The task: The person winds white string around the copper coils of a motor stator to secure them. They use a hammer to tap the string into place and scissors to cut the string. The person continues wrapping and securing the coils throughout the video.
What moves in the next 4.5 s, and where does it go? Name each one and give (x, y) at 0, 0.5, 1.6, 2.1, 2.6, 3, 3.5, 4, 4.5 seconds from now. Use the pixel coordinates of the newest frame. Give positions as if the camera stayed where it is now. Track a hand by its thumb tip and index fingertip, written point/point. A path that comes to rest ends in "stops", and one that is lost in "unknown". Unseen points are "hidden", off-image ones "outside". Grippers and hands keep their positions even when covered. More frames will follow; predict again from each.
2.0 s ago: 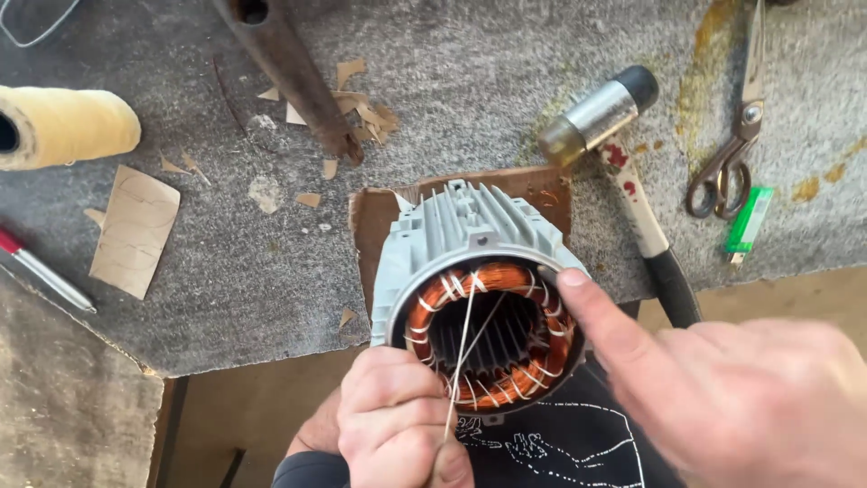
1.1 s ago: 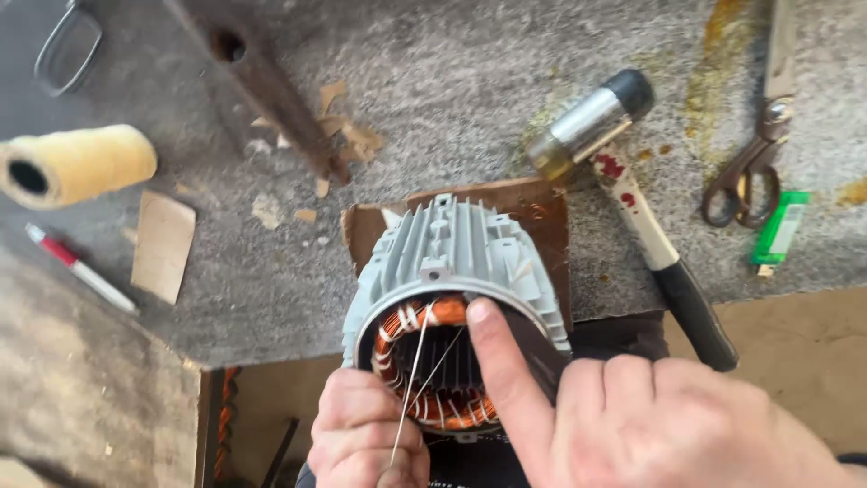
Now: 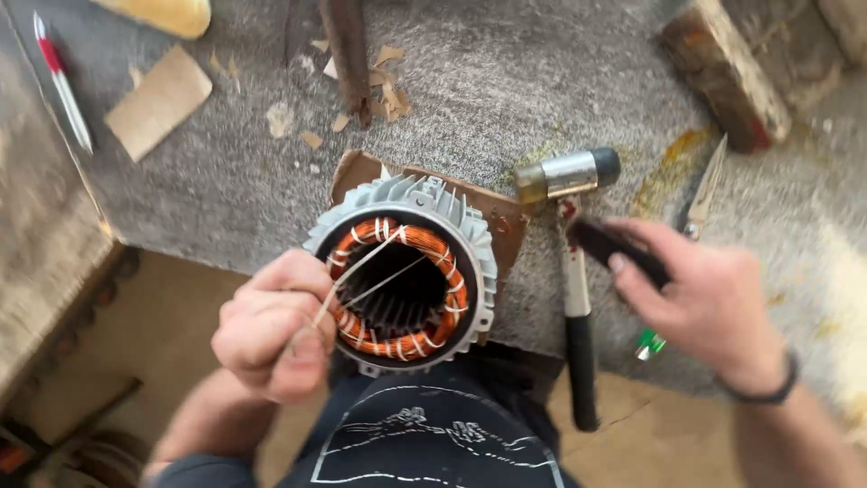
white string: (355, 268) (414, 274) (435, 121) (383, 119) (371, 242) (382, 252) hidden hidden hidden
flat dark wedge tool: (620, 252) (595, 217) stops
left hand: (308, 330)/(301, 344) (379, 264)/(356, 288) (386, 239)/(381, 231) (354, 259)/(353, 248) (370, 359)/(367, 326) (380, 295)/(353, 275) (345, 279)/(315, 247) (336, 267)/(299, 255) (376, 271)/(346, 254)
right hand: (615, 261)/(612, 220) (411, 287)/(416, 263) (483, 194)/(474, 195) (462, 195)/(455, 201) (440, 201)/(444, 209) (426, 184)/(428, 190) (415, 203)/(419, 195) (416, 203)/(430, 201) (354, 330)/(361, 297)

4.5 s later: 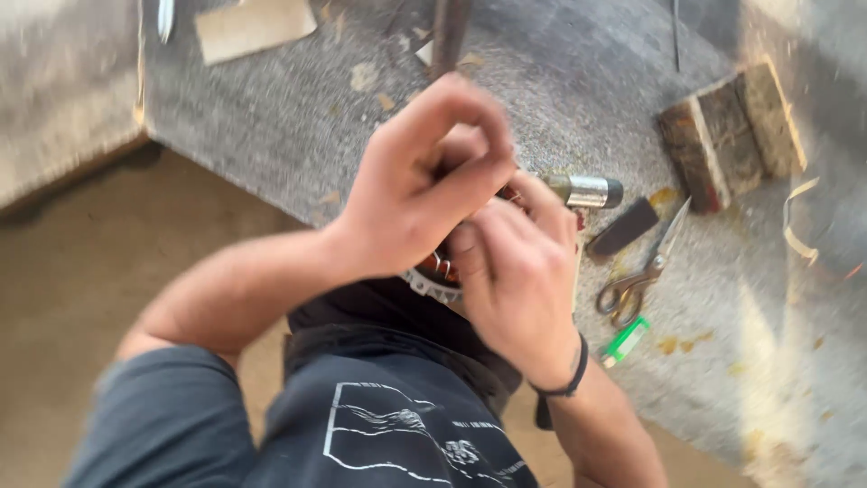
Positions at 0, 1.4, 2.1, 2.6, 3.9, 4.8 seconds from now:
motor stator with copper coils: (454, 244) (454, 244) (454, 244) (475, 205) (469, 214) (460, 219)
white string: hidden (491, 231) (489, 182) (483, 199) (469, 200) (504, 182)
left hand: (506, 174)/(499, 147) (478, 254)/(507, 225) (461, 235)/(447, 241) (466, 262)/(425, 246) (466, 260)/(424, 253) (497, 206)/(500, 181)
right hand: (460, 222)/(460, 206) (430, 322)/(446, 310) (473, 262)/(509, 212) (465, 233)/(480, 223) (463, 243)/(483, 248) (509, 198)/(504, 218)

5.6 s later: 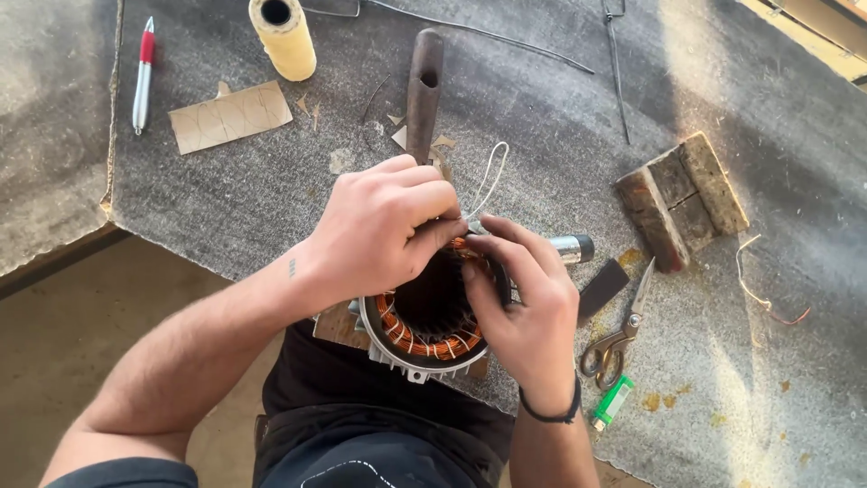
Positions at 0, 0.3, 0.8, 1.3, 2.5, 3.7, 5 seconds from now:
white string: (496, 163) (487, 157) (480, 157) (464, 155) (466, 198) (423, 272) (407, 279)
left hand: (460, 227)/(444, 220) (460, 214)/(438, 208) (461, 212)/(444, 206) (456, 210)/(439, 204) (457, 203)/(439, 199) (438, 207)/(438, 188) (440, 227)/(439, 219)
right hand: (472, 268)/(476, 237) (434, 277)/(441, 253) (441, 258)/(441, 245) (421, 253)/(433, 244) (408, 296)/(429, 259) (412, 318)/(446, 329) (394, 338)/(402, 315)

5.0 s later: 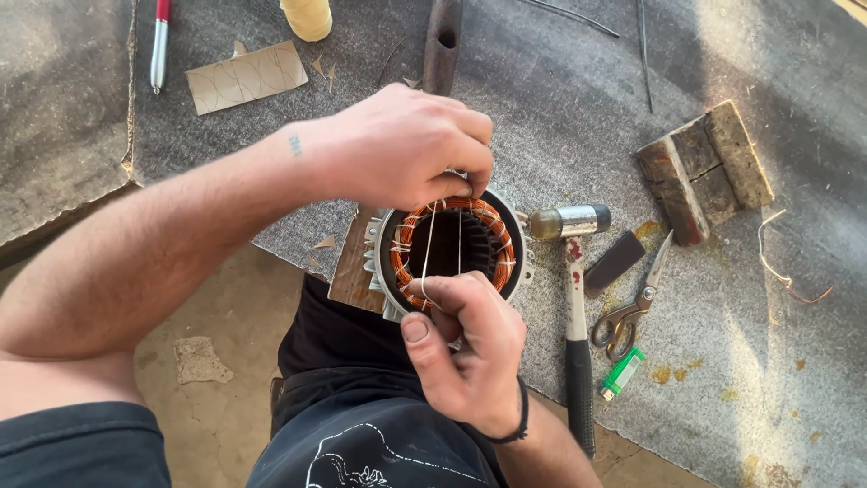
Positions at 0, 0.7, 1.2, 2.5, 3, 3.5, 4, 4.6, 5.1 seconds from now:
motor stator with copper coils: (450, 252) (450, 252) (450, 252) (450, 252) (450, 252) (450, 252) (450, 252) (450, 265) (464, 273)
white string: (428, 251) (426, 248) (424, 248) (448, 235) (456, 232) (451, 236) (490, 186) (490, 236) (461, 228)
left hand: (463, 199)/(463, 190) (437, 295)/(453, 264) (439, 291)/(435, 280) (440, 295)/(416, 286) (432, 292)/(405, 281) (426, 258)/(438, 257) (484, 227)/(454, 237) (464, 278)/(446, 280) (450, 255)/(425, 259)
right hand: (414, 310)/(423, 288) (431, 305)/(434, 282) (441, 302)/(433, 274) (471, 264)/(456, 222) (474, 265)/(462, 216) (465, 268)/(454, 215) (455, 253)/(470, 233) (447, 280)/(466, 283) (437, 275)/(453, 257)

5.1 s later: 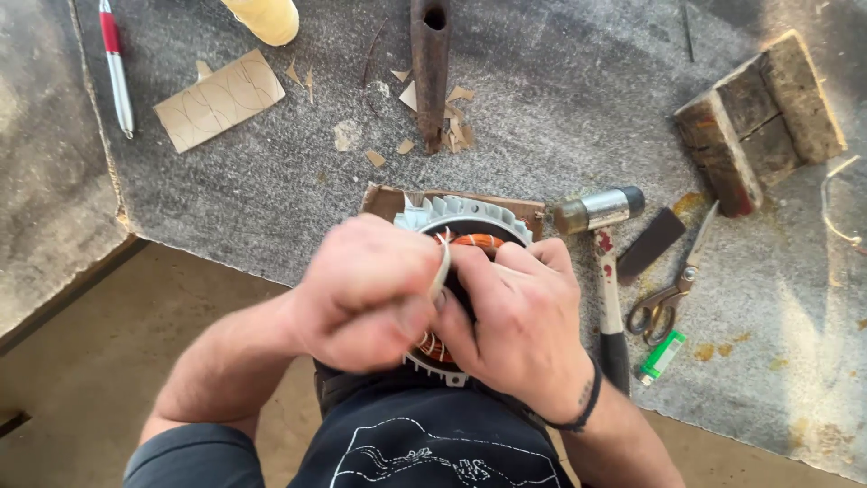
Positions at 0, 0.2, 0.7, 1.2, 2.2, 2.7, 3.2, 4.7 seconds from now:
motor stator with copper coils: (463, 282) (457, 263) (442, 240) (438, 281) (458, 279) stops
white string: (444, 264) (473, 264) (456, 268) (360, 228) (378, 202) (379, 220) (377, 215) (405, 228)
flat dark wedge tool: (649, 245) (649, 245) (649, 245) (649, 245) (649, 245) (649, 245) (633, 256) (406, 255)
left hand: (433, 307)/(408, 308) (462, 329)/(431, 323) (425, 315)/(410, 317) (404, 275)/(424, 267) (442, 295)/(428, 302) (432, 311)/(412, 310) (431, 304)/(413, 309) (424, 295)/(381, 308)
right hand: (431, 298)/(447, 272) (427, 330)/(448, 280) (443, 319)/(483, 307) (434, 300)/(441, 295) (656, 241)/(682, 200) (631, 266)/(664, 205) (634, 275)/(662, 228) (434, 252)/(436, 247)

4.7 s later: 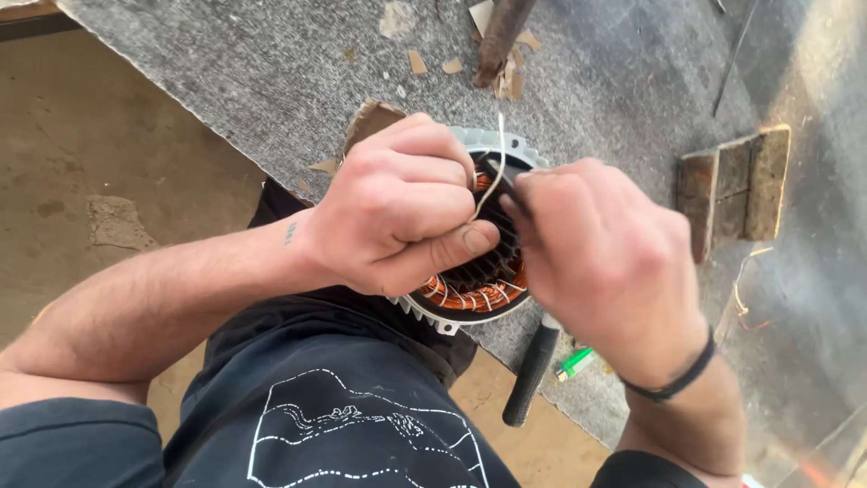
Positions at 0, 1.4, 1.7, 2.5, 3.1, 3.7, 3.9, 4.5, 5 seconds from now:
motor stator with copper coils: (467, 230) (467, 230) (478, 236) (478, 236) (478, 235) (450, 269) (450, 268) (456, 243) (441, 251)
white string: (501, 156) (454, 114) (470, 144) (469, 144) (490, 169) (490, 64) (500, 46) (505, 48) (496, 65)
flat dark wedge tool: (512, 187) (655, 142) stops
left hand: (494, 239)/(425, 236) (488, 220)/(448, 226) (503, 241)/(452, 244) (497, 248)/(452, 248) (502, 265)/(467, 258) (518, 97)/(476, 135) (508, 82)/(463, 114) (482, 59)/(462, 107) (459, 46)/(435, 103)
right hand: (509, 196)/(528, 192) (575, 267)/(629, 188) (532, 285)/(555, 157) (534, 267)/(559, 165) (524, 254)/(592, 200) (470, 237)/(498, 235) (481, 233)/(489, 227) (476, 132)/(493, 125) (450, 216)/(457, 207)

